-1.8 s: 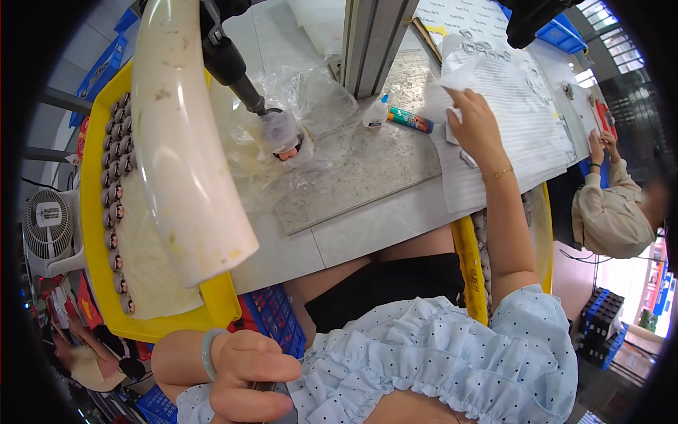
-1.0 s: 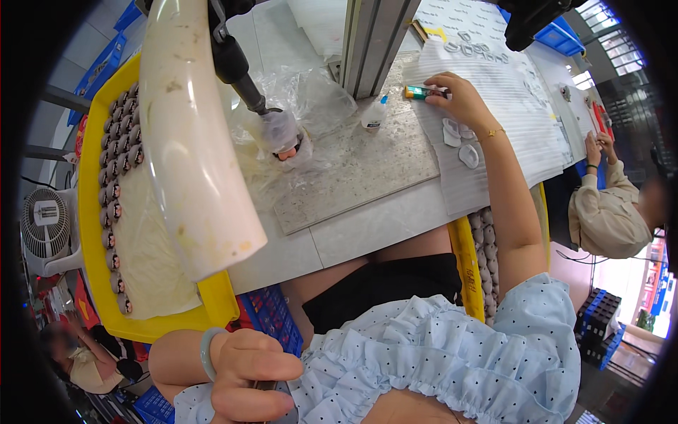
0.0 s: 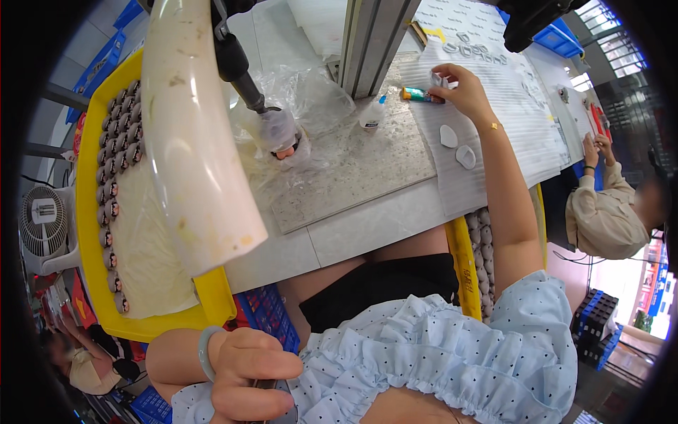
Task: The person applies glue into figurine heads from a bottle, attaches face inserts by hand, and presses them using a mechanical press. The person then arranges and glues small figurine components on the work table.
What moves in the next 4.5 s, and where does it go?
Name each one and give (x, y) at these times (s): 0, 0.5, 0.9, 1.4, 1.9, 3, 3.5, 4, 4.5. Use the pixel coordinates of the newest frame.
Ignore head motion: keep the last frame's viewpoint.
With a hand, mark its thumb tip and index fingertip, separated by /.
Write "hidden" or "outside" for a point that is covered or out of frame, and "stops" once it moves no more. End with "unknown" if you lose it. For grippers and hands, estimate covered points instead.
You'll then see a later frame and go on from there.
small white plastic insert: (440, 81) (414, 68) stops
small white plastic insert: (466, 157) (466, 157) (466, 157) (465, 109) (427, 82) stops
small white plastic insert: hidden hidden hidden hidden (447, 47) (429, 62) stops
small white plastic insert: hidden hidden hidden hidden hidden (465, 47) (446, 92) stops
small white plastic insert: hidden hidden hidden hidden hidden hidden hidden (465, 37) (450, 67)
left hand: (284, 419)/(258, 405) outside/(268, 399) outside/(275, 401) (281, 419)/(267, 404) (307, 401)/(270, 405) (274, 404)/(265, 371) (273, 393)/(261, 367) (254, 371)/(260, 365) (256, 362)/(272, 350)
right hand: (432, 91)/(434, 71) (439, 121)/(444, 95) (453, 129)/(465, 106) (462, 119)/(464, 98) (442, 50)/(446, 41) (460, 56)/(462, 45) (465, 62)/(467, 53) (466, 44)/(469, 34) (469, 58)/(472, 44)

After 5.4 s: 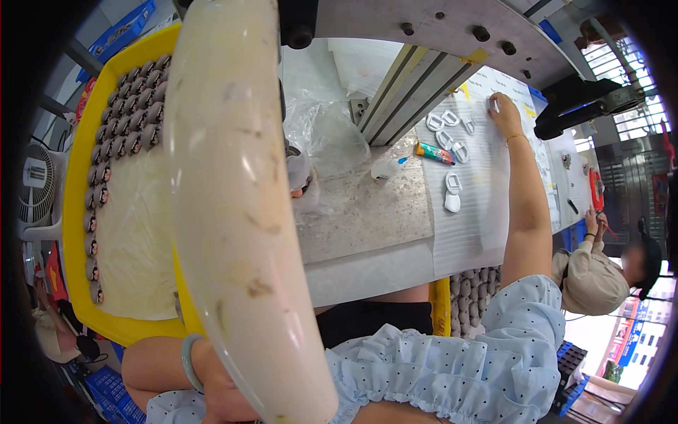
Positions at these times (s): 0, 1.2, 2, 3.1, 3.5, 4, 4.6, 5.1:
left hand: (250, 408)/(267, 401) (254, 403)/(276, 398) outside/(296, 398) (256, 397)/(268, 391) (261, 415)/(285, 405) (247, 402)/(264, 400) (263, 422)/(278, 413) outside
right hand: (491, 109)/(491, 97) (492, 152)/(487, 138) (509, 125)/(505, 116) (522, 128)/(526, 125) (513, 159)/(515, 152) (496, 125)/(501, 118) (508, 134)/(512, 128) (504, 152)/(515, 135)

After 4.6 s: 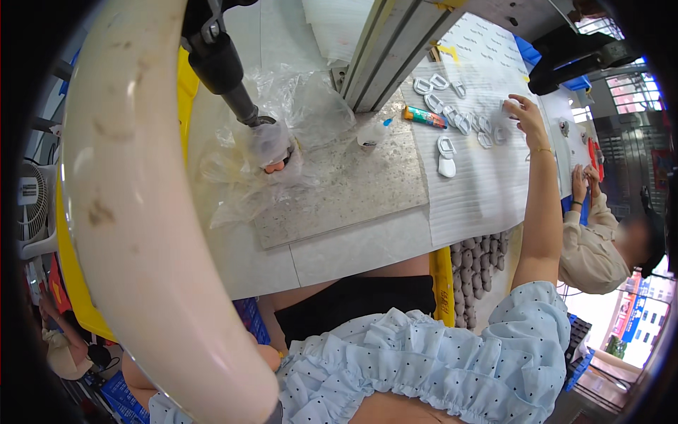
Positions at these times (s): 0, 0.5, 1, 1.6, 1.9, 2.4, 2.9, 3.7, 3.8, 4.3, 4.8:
left hand: (256, 410)/(267, 400) outside outside (292, 423)/(269, 421) outside (286, 419)/outside (293, 411)/outside (297, 417)/outside (296, 416)/(262, 421) (308, 422)/outside (300, 415)/outside
right hand: (505, 100)/(509, 95) (502, 118)/(513, 101) (457, 156)/(458, 137) (466, 97)/(462, 83) (454, 94)/(445, 82) (440, 101)/(428, 92) (452, 115)/(442, 108) (499, 113)/(497, 103) (500, 116)/(498, 106) (476, 87)/(472, 75) (443, 75)/(441, 63)

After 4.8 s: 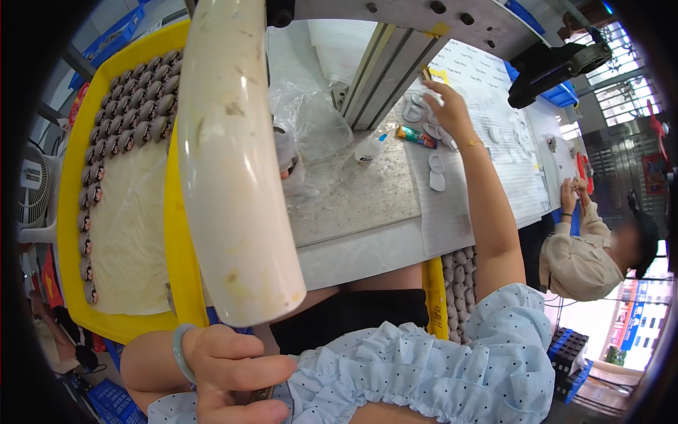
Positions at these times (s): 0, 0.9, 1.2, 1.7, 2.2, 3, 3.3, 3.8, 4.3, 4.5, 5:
left hand: (299, 408)/(272, 417) (312, 423)/(287, 419) (310, 422)/(287, 418) (310, 420)/(287, 415) outside/(284, 412) outside/(279, 409) outside/(286, 413) outside/(289, 423) outside outside (302, 421)/(284, 413)
right hand: (433, 97)/(431, 85) (455, 167)/(455, 157) (454, 148)/(458, 134) (476, 162)/(480, 150) (478, 153)/(478, 142) (482, 154)/(488, 141) (490, 162)/(492, 147) (486, 132)/(489, 119) outside outside (586, 408)/(587, 399)

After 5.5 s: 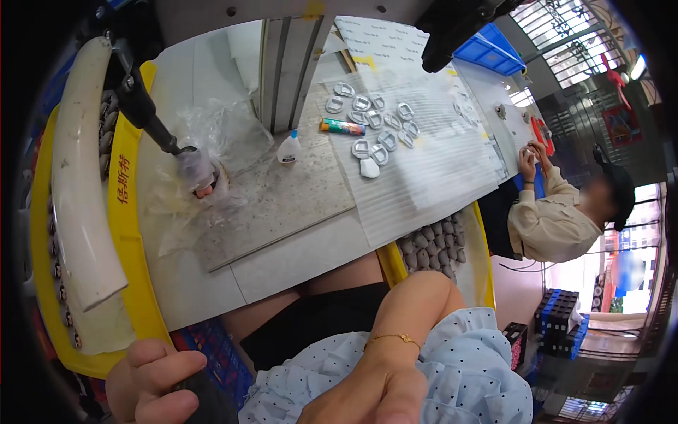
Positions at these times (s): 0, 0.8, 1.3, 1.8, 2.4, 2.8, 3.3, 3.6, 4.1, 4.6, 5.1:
colorful lighter: (342, 127) (342, 127) (342, 127) (342, 127) (342, 127) (342, 127) (342, 127) (342, 127) (333, 125) (319, 125) (311, 126)
left hand: outside/(183, 411) outside outside outside outside outside (286, 423)/outside (285, 423)/outside outside (285, 421)/outside (287, 423)/outside
right hand: outside (452, 422)/outside outside (346, 369)/(339, 342) (326, 213)/(329, 205) (323, 212)/(326, 205) (323, 211)/(325, 205) (325, 209)/(326, 204) (346, 127)/(336, 115) (321, 119)/(330, 137) (314, 110)/(328, 138)

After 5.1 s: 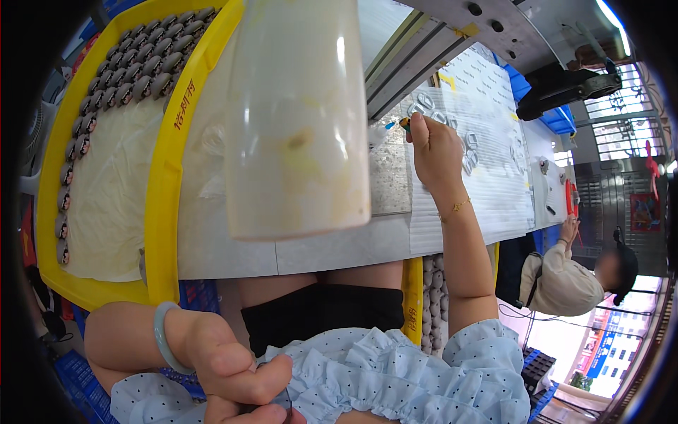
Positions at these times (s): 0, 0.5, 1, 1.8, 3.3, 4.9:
colorful lighter: (407, 125) (431, 122) (410, 135) stops
small white plastic insert: (430, 181) (430, 181) (430, 181) (440, 184) (427, 194) (427, 194)
right hand: (415, 112)/(413, 142) (430, 124)/(425, 118) (425, 146)/(428, 129) (436, 188)/(441, 175) (432, 170)/(434, 157) (456, 171)/(459, 151)

